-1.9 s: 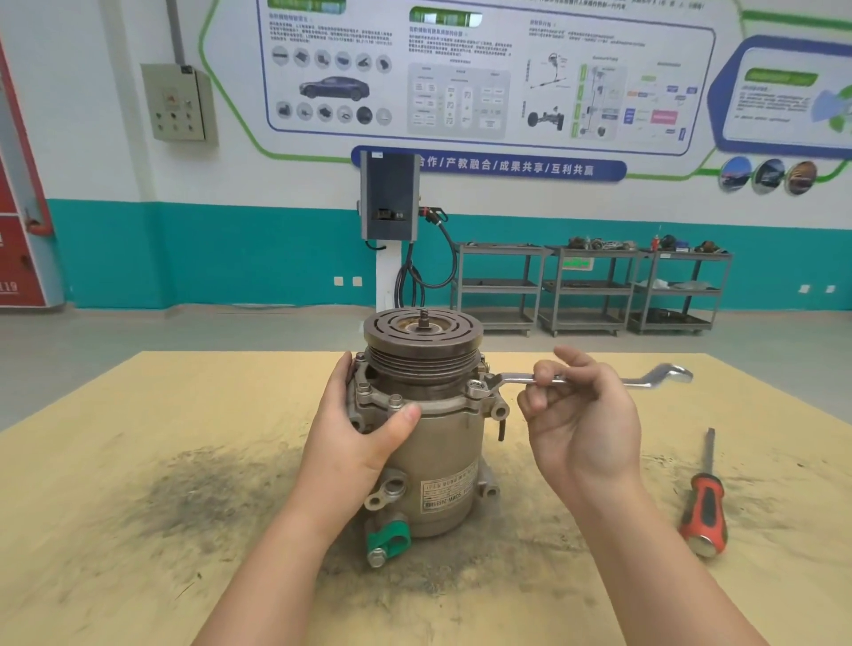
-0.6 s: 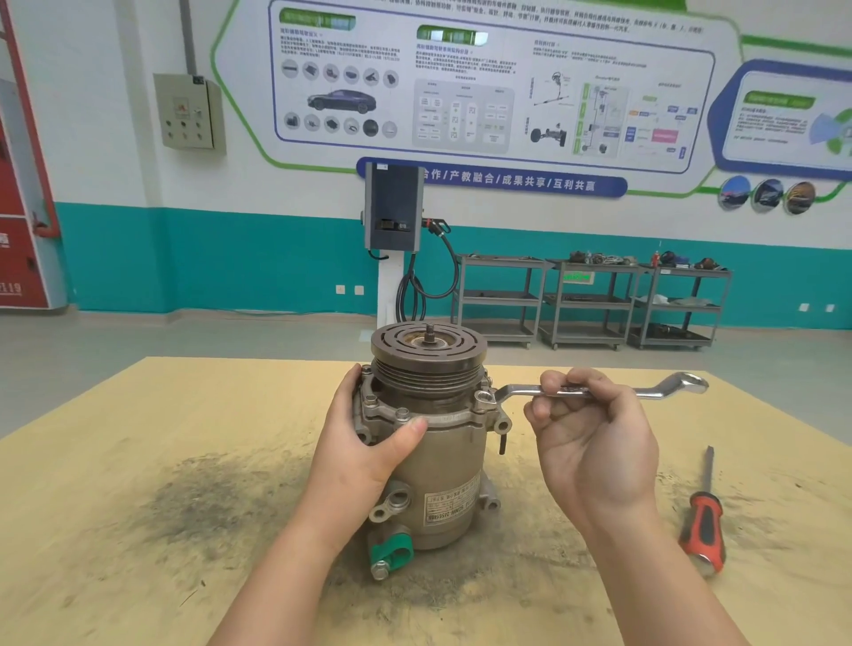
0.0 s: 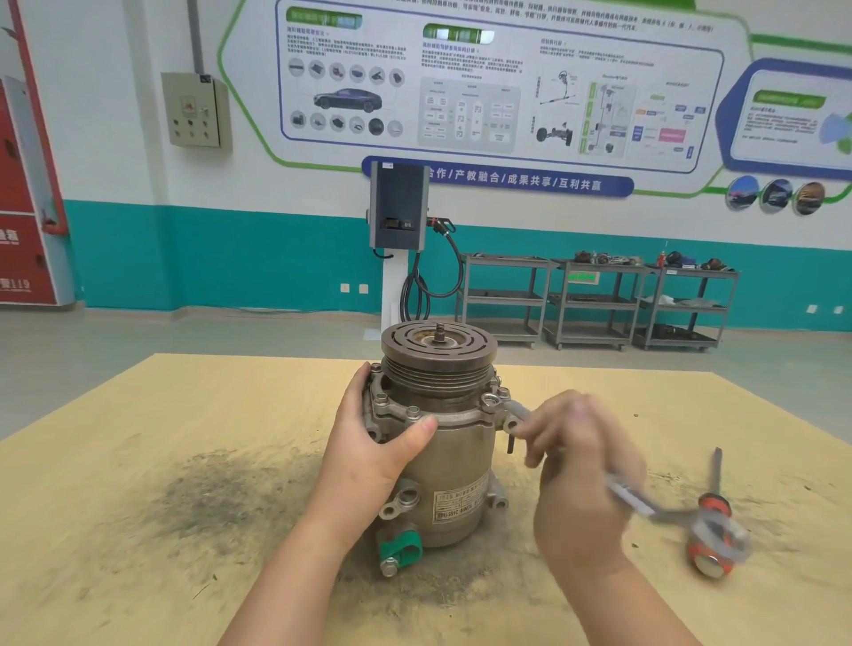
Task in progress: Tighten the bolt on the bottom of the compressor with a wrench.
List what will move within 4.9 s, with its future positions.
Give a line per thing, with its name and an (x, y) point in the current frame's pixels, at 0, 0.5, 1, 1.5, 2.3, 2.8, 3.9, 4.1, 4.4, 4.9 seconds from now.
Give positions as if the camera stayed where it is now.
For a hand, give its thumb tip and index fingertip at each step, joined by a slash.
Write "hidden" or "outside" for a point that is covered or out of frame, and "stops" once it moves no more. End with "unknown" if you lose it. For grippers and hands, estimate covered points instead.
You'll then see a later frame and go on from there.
silver offset ring wrench: (599, 473) (622, 404) (590, 404) (601, 412) (612, 395) (582, 406) (430, 465) (392, 411) (610, 363) (553, 377)
left hand: (444, 419)/(375, 354) (441, 419)/(380, 354) (433, 421)/(382, 354) (438, 422)/(383, 356) (433, 419)/(380, 356) (430, 423)/(378, 355) (433, 426)/(384, 357) (431, 435)/(387, 363) (437, 422)/(387, 358) (438, 426)/(385, 350)
right hand: (566, 398)/(537, 445) (559, 375)/(565, 358) (568, 390)/(576, 381) (593, 369)/(578, 382) (583, 387)/(593, 365) (565, 390)/(569, 383) (415, 426)/(437, 427) (404, 400)/(403, 398) (583, 353)/(598, 335) (539, 374)/(552, 364)

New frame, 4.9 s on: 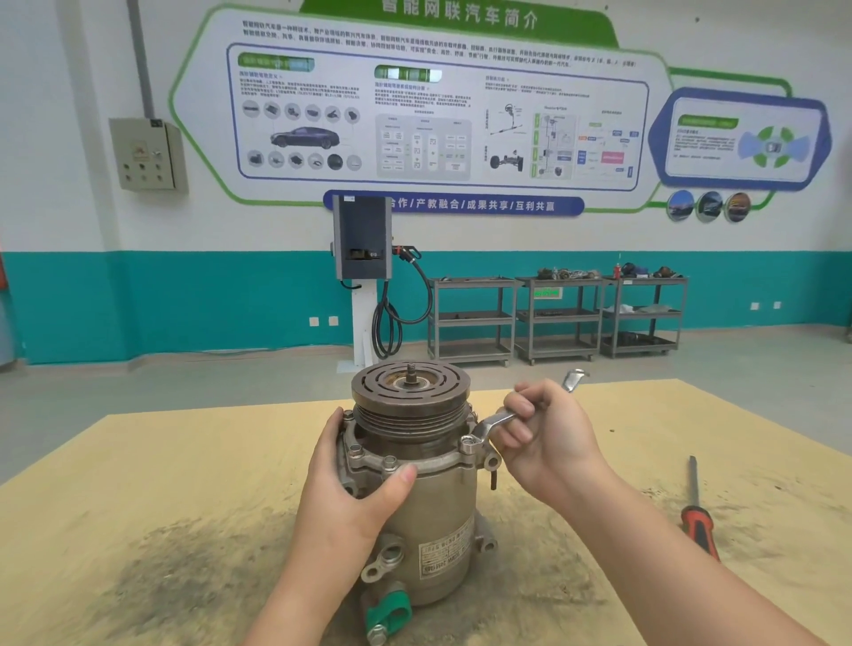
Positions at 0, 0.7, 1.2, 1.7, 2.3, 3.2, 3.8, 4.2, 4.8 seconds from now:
silver offset ring wrench: (527, 408) (398, 528) (607, 407) (536, 404) (565, 433) (586, 397) (535, 416) (587, 503) (464, 474)
right hand: (513, 406)/(525, 395) (395, 495)/(384, 482) (582, 382)/(572, 384) (525, 396)/(529, 387) (544, 418)/(546, 412) (571, 392)/(577, 371) (526, 414)/(534, 404) (546, 472)/(557, 471) (452, 441)/(454, 435)

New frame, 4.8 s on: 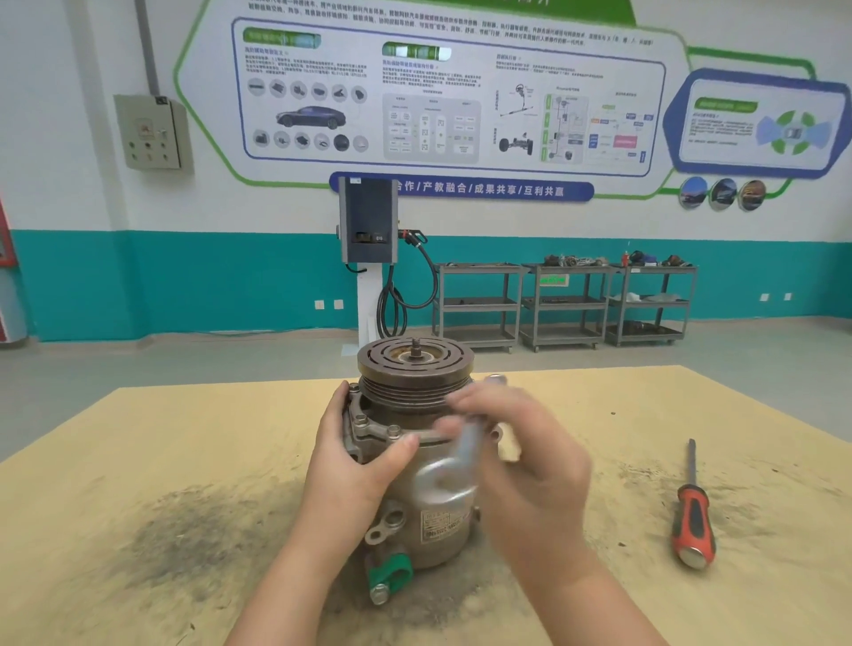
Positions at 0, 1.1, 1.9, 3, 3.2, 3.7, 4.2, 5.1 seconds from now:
silver offset ring wrench: (469, 440) (535, 496) (550, 398) (540, 395) (547, 392) (593, 430) (595, 407) (551, 399)
left hand: (423, 441)/(360, 376) (415, 444)/(376, 382) (432, 460)/(371, 374) (431, 457)/(361, 373) (423, 455)/(360, 374) (425, 457)/(363, 374) (423, 460)/(372, 380) (430, 455)/(339, 380)
right hand: (457, 409)/(459, 403) (468, 423)/(466, 461) (526, 387)/(523, 374) (517, 376)/(529, 378) (532, 368)/(537, 370) (567, 398)/(569, 393) (556, 374)/(521, 369) (548, 370)/(542, 378)

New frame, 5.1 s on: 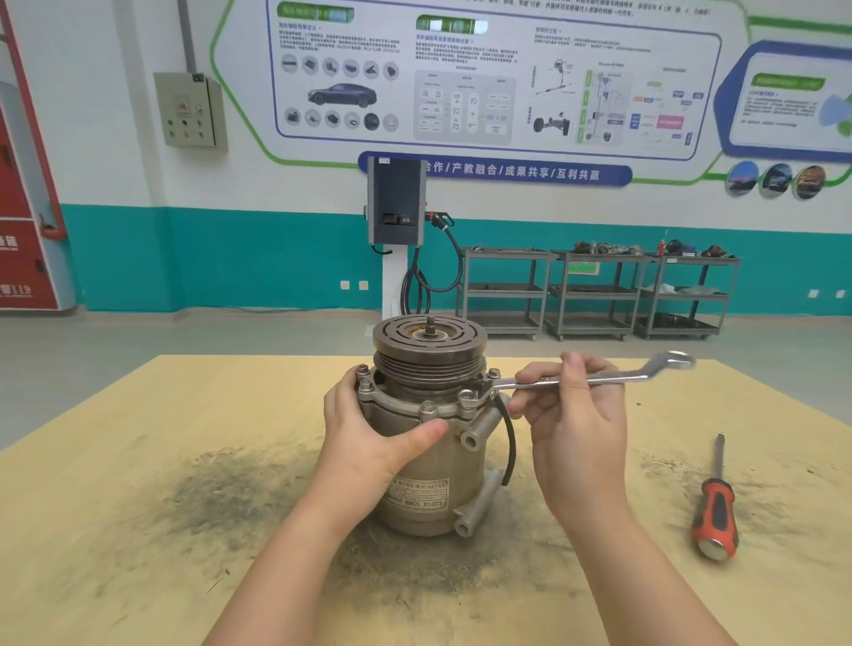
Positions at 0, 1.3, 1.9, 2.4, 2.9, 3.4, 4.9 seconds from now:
silver offset ring wrench: (575, 381) (428, 394) (544, 372) (584, 449) (544, 454) (562, 372) (578, 377)
left hand: (452, 430)/(365, 355) (439, 422)/(365, 355) (449, 430)/(368, 358) (448, 431)/(369, 357) (446, 430)/(369, 358) (456, 428)/(368, 357) (444, 414)/(402, 364)
right hand: (574, 352)/(567, 360) (423, 374)/(406, 360) (533, 367)/(538, 356) (543, 414)/(539, 409) (496, 378)/(472, 384) (541, 366)/(533, 349) (560, 357)/(549, 346)

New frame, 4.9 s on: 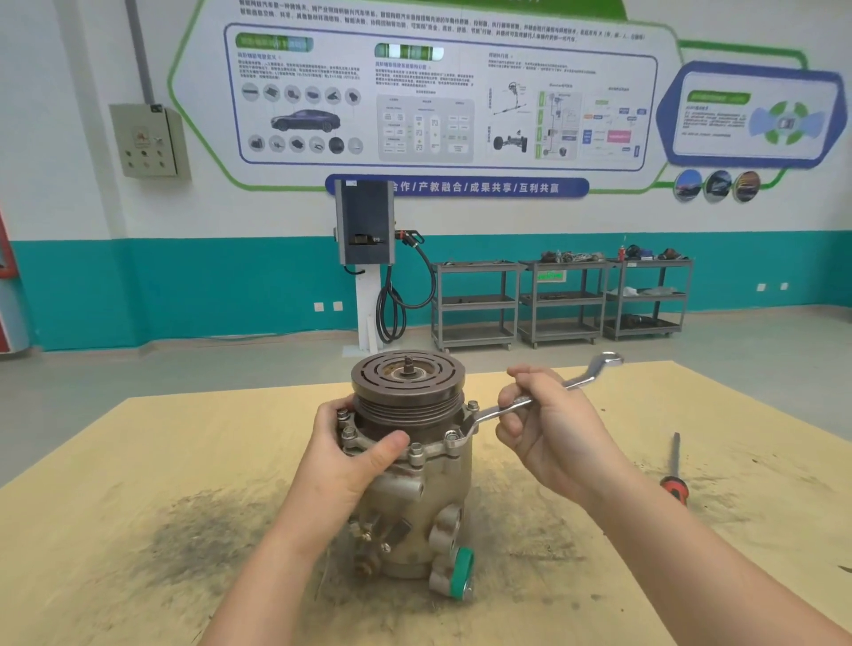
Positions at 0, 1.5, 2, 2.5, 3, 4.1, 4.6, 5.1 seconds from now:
silver offset ring wrench: (535, 397) (541, 381) (512, 380) (579, 404) (534, 409) (551, 403) (581, 437) (566, 417)
left hand: (412, 444)/(373, 397) (434, 465)/(357, 404) (443, 522)/(363, 416) (441, 515)/(363, 418) (438, 496)/(362, 422) (424, 469)/(363, 436) (421, 475)/(357, 428) (446, 453)/(339, 419)
right hand: (519, 379)/(507, 370) (520, 371)/(512, 362) (488, 373)/(486, 364) (547, 385)/(538, 370) (508, 397)/(501, 387) (526, 376)/(509, 364) (537, 414)/(514, 405) (531, 408)/(526, 384)

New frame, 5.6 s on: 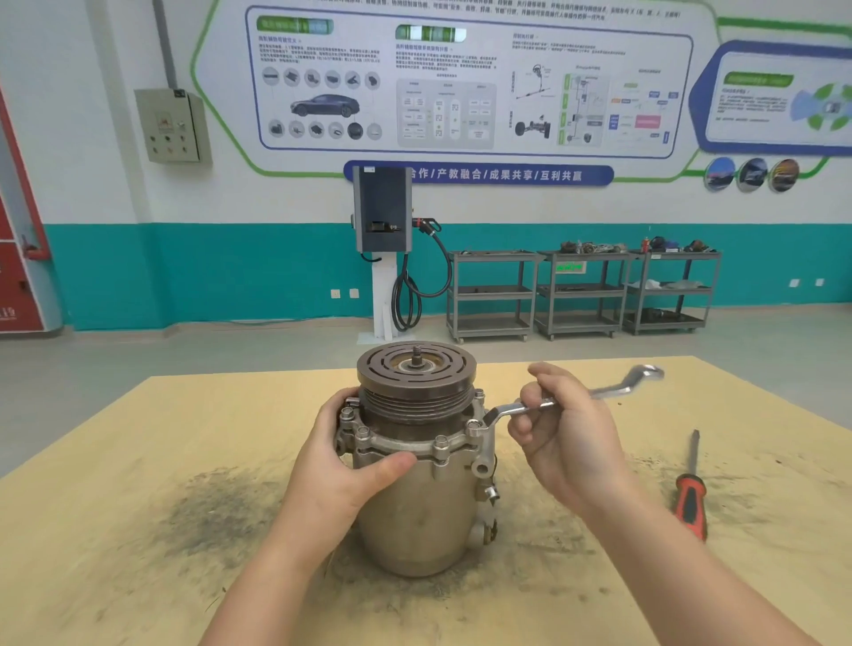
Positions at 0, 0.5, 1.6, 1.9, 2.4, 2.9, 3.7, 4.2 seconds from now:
silver offset ring wrench: (563, 400) (555, 497) (547, 389) (554, 395) (621, 399) (564, 390) (433, 472) (568, 392)
left hand: (417, 464)/(374, 385) (425, 457)/(382, 389) (419, 469)/(360, 392) (420, 467)/(357, 391) (434, 459)/(359, 393) (438, 475)/(358, 376) (448, 473)/(364, 379) (439, 473)/(365, 377)
right hand: (538, 377)/(529, 366) (501, 419)/(494, 428) (521, 369)/(517, 362) (527, 380)/(522, 366) (582, 369)/(580, 356) (540, 373)/(532, 363) (430, 438)/(439, 425) (551, 387)/(558, 361)

